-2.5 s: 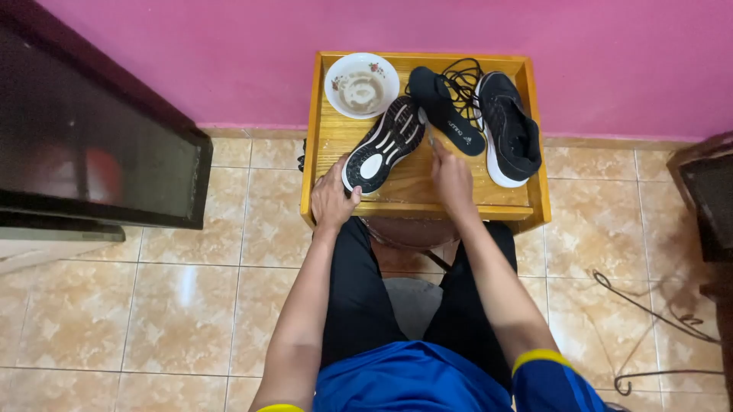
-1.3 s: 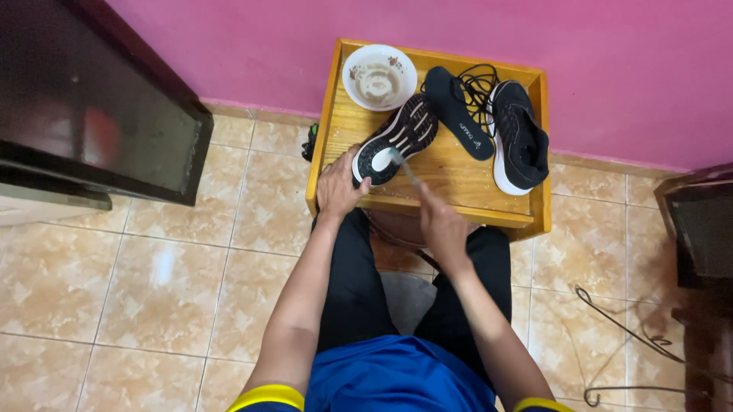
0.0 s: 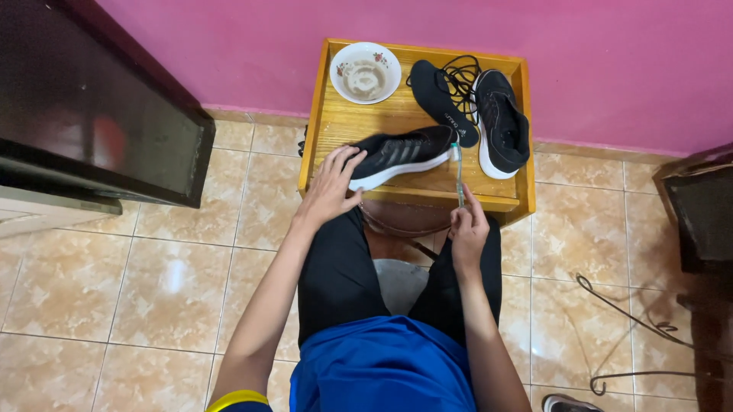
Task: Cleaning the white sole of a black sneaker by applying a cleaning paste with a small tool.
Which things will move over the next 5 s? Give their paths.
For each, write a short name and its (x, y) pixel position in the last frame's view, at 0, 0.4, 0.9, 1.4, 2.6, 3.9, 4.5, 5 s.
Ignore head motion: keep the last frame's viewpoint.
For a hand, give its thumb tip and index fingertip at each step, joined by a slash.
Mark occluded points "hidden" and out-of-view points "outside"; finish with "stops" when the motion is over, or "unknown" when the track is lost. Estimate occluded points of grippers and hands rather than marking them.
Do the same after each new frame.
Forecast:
black sneaker with white sole and grey stripes: (400, 156) (388, 164) (384, 165) (385, 164) (389, 165) (368, 149) (393, 153) (394, 148)
toothbrush: (459, 176) (422, 116) (381, 85) (384, 87) (382, 84) (382, 68) (408, 158) (422, 154)
left hand: (358, 191)/(366, 151) (372, 191)/(340, 143) (375, 190)/(350, 156) (376, 188)/(350, 155) (378, 189)/(351, 154) (358, 171)/(322, 144) (363, 195)/(352, 145) (362, 185)/(352, 138)
right hand: (464, 211)/(464, 184) (440, 146)/(432, 123) (388, 98)/(385, 90) (397, 102)/(393, 92) (396, 101)/(388, 90) (393, 90)/(391, 76) (416, 188)/(412, 163) (426, 193)/(426, 165)

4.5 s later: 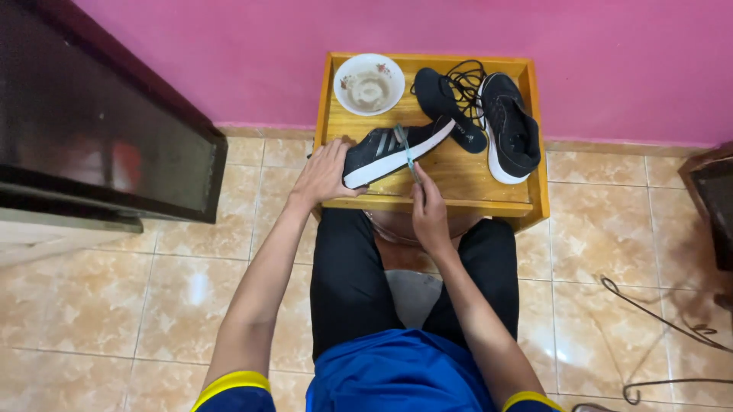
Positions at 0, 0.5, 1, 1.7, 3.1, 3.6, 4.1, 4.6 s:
toothbrush: (409, 158) (424, 153) (386, 174) (407, 160) (455, 153) (461, 148) (463, 161) (464, 154)
left hand: (365, 195)/(353, 145) (364, 185)/(353, 137) (361, 183)/(350, 134) (355, 192)/(350, 141) (353, 191)/(349, 142) stops
right hand: (417, 187)/(414, 163) (428, 193)/(427, 164) (392, 211)/(388, 185) (411, 192)/(410, 165) (456, 185)/(456, 158) (473, 179)/(466, 154) (464, 183)/(461, 159) (470, 182)/(467, 157)

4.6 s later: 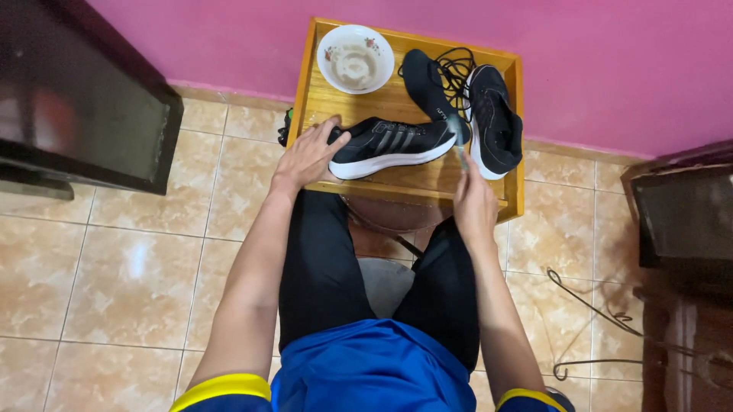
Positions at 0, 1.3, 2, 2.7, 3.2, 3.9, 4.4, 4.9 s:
toothbrush: (460, 149) (417, 150) (378, 155) (402, 152) (374, 166) (443, 143) (421, 152) (464, 143)
right hand: (465, 178)/(463, 153) (417, 181)/(422, 153) (385, 184)/(381, 159) (406, 186)/(405, 159) (391, 203)/(381, 178) (444, 181)/(446, 153) (425, 187)/(423, 160) (466, 174)/(467, 150)

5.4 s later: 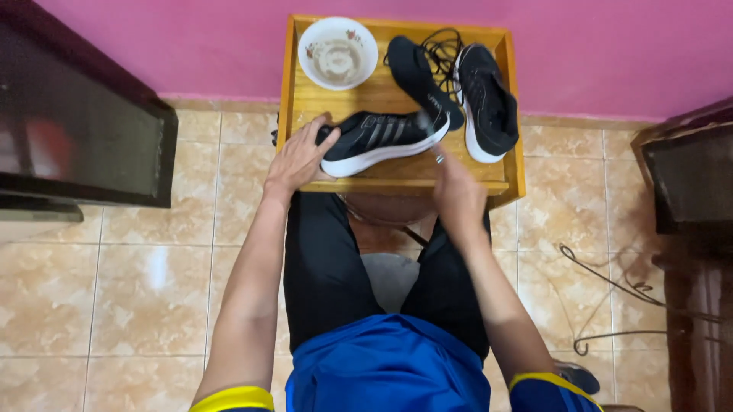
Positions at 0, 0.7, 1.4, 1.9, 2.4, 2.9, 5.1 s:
toothbrush: (434, 144) (455, 142) (431, 150) (391, 145) (366, 161) (425, 142) (526, 353)
left hand: (332, 177)/(336, 132) (331, 175)/(345, 133) (333, 177)/(342, 126) (334, 176)/(338, 119) stops
right hand: (445, 170)/(435, 145) (456, 171)/(456, 149) (427, 185)/(424, 153) (391, 180)/(392, 152) (379, 200)/(374, 172) (422, 185)/(429, 156) (609, 350)/(570, 330)

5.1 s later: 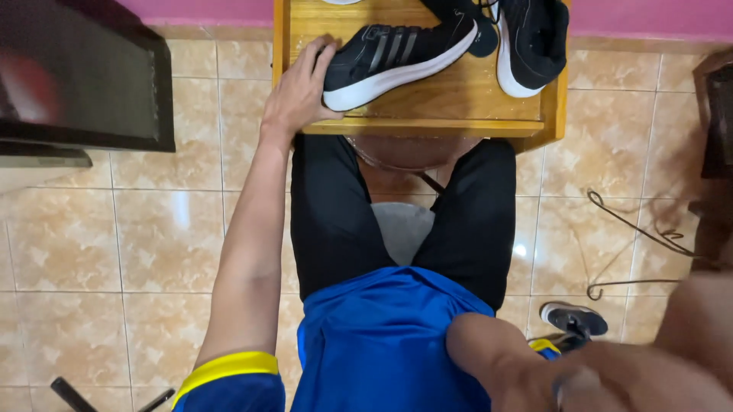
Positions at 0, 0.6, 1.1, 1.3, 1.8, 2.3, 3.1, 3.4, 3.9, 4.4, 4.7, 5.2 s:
toothbrush: (559, 390) outside outside outside outside outside (394, 69) (372, 85) (402, 62) (363, 105) (380, 101) (369, 108)
left hand: (336, 116)/(339, 47) (340, 119)/(336, 47) (339, 122)/(338, 46) (338, 122)/(340, 47) (340, 122)/(337, 46) (342, 121)/(340, 50) (343, 120)/(332, 43) (343, 117)/(325, 39) (340, 118)/(326, 40) (343, 116)/(330, 42) stops
right hand: (692, 409)/(631, 372) (404, 32)/(410, 19) outside outside outside outside (406, 110)/(402, 92) (388, 126)/(381, 105) (406, 110)/(403, 91) (391, 139)/(385, 118) (408, 142)/(401, 121) (401, 141)/(398, 123)

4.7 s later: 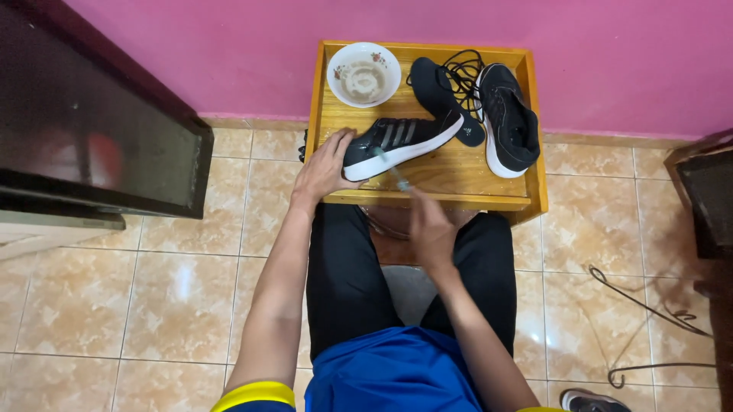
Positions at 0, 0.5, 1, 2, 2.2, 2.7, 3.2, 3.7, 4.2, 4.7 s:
toothbrush: (395, 173) (386, 178) (432, 162) (384, 190) (391, 188) (386, 185) (383, 186) (370, 193) (376, 196) (430, 150)
right hand: (417, 206)/(411, 188) (412, 205)/(409, 190) (433, 202)/(433, 184) (405, 224)/(403, 207) (406, 221)/(403, 203) (400, 223)/(397, 203) (398, 221)/(394, 202) (395, 221)/(390, 203) (403, 219)/(397, 203) (428, 189)/(427, 172)

